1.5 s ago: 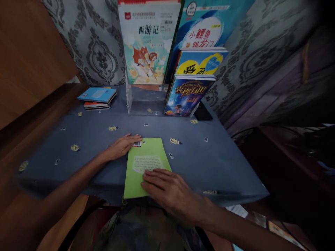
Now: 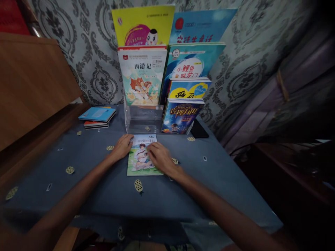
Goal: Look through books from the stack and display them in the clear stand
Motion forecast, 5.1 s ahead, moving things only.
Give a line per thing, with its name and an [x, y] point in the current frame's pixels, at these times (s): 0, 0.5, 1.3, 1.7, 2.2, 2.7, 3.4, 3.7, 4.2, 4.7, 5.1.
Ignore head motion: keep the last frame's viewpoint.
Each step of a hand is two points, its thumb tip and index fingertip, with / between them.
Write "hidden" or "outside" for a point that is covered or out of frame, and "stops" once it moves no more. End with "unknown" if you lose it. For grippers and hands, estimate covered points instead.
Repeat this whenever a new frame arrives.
left hand: [131, 142]/[135, 139] [129, 142]/[132, 136] [130, 141]/[133, 137] [130, 147]/[134, 145] [127, 169]/[134, 163] [135, 159]/[140, 155] [150, 137]/[154, 136] [152, 140]/[156, 138] [157, 161]/[164, 160] [157, 181]/[169, 179] [141, 183]/[148, 164]
right hand: [148, 151]/[144, 150] [137, 147]/[134, 139] [156, 140]/[151, 134] [155, 141]/[150, 134] [155, 141]/[150, 134] [155, 141]/[150, 134] [158, 133]/[154, 127] [158, 133]/[154, 128] [156, 135]/[152, 130] [155, 138]/[151, 133] [154, 141]/[150, 134]

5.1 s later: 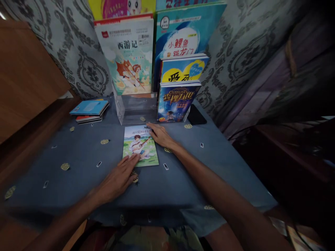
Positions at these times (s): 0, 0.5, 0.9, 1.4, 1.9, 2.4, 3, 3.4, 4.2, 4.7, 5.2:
green paperback with a boy playing guitar on the cover: [140, 145] [138, 151] [132, 150] [127, 135] [127, 134] [128, 134] [127, 135] stops
left hand: [136, 174]/[142, 155] [138, 159]/[132, 142] [143, 169]/[141, 147] [129, 146]/[135, 136] [138, 145]/[139, 139] [135, 139]/[137, 137] [136, 142]/[138, 139] [136, 143]/[138, 141] [107, 128]/[114, 127] [100, 151]/[110, 148] [131, 153]/[139, 149]
right hand: [149, 131]/[145, 125] [157, 141]/[154, 136] [155, 157]/[152, 152] [146, 147]/[143, 143] [153, 138]/[148, 133] [158, 132]/[155, 128] [149, 126]/[142, 124] [150, 137]/[142, 136] [149, 147]/[142, 145] stops

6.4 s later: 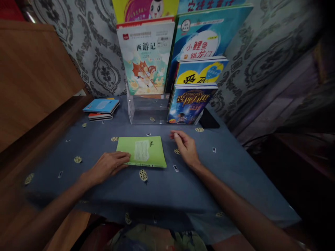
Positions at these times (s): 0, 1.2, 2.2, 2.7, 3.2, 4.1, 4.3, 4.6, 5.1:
green paperback with a boy playing guitar on the cover: [140, 151] [136, 154] [139, 155] [139, 155] [137, 148] [149, 154] stops
left hand: [130, 163]/[130, 163] [124, 173]/[132, 163] [160, 194]/[164, 164] [138, 174]/[136, 152] [133, 158]/[133, 159] [139, 145]/[140, 142] [156, 146]/[152, 146] [159, 145]/[151, 145] [154, 144]/[152, 148]
right hand: [174, 134]/[169, 133] [136, 153]/[136, 141] [153, 151]/[149, 141] [149, 152]/[147, 141] [153, 138]/[148, 145] [159, 140]/[164, 144] [162, 137]/[164, 141] [160, 147]/[155, 142] [161, 142]/[154, 141]

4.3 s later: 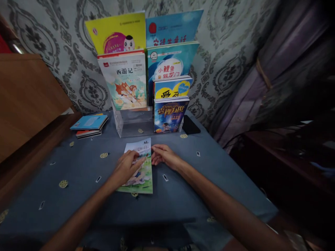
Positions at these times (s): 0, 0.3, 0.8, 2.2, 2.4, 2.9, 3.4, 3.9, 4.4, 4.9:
green paperback with a boy playing guitar on the cover: [137, 165] [134, 168] [135, 167] [143, 161] stops
left hand: [143, 158]/[140, 158] [146, 157]/[139, 157] [141, 156]/[139, 160] [128, 160]/[131, 149] [131, 159]/[131, 149] [132, 159]/[131, 149] [138, 154]/[136, 143] [148, 160]/[148, 145] [152, 177]/[156, 157] [155, 155]/[159, 146]
right hand: [148, 148]/[150, 152] [146, 158]/[142, 153] [147, 153]/[142, 153] [124, 162]/[125, 148] [134, 152]/[136, 143] [147, 155]/[148, 144] [151, 174]/[150, 154] [152, 177]/[151, 157] [152, 178]/[151, 161] [156, 186]/[149, 169]

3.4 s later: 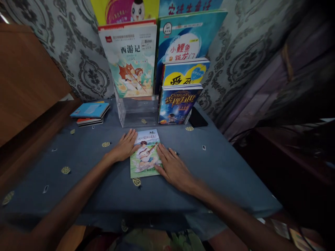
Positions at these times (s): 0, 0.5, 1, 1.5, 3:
left hand: [141, 145]/[138, 133] [151, 151]/[151, 135] [156, 168]/[160, 149] [159, 147]/[163, 137] [165, 189]/[174, 172]
right hand: [154, 166]/[154, 146] [155, 168]/[154, 148] [155, 169]/[154, 152] [159, 177]/[152, 161] [170, 159]/[160, 150]

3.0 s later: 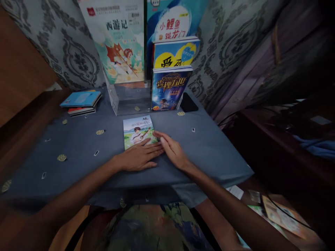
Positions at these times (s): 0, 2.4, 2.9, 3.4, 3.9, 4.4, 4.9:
green paperback with a boy playing guitar on the cover: [140, 136] [142, 136] [131, 115] [129, 124] [129, 122] [129, 120] [128, 117]
right hand: [161, 138]/[152, 132] [145, 125]/[149, 117] [147, 108]/[149, 96] unknown

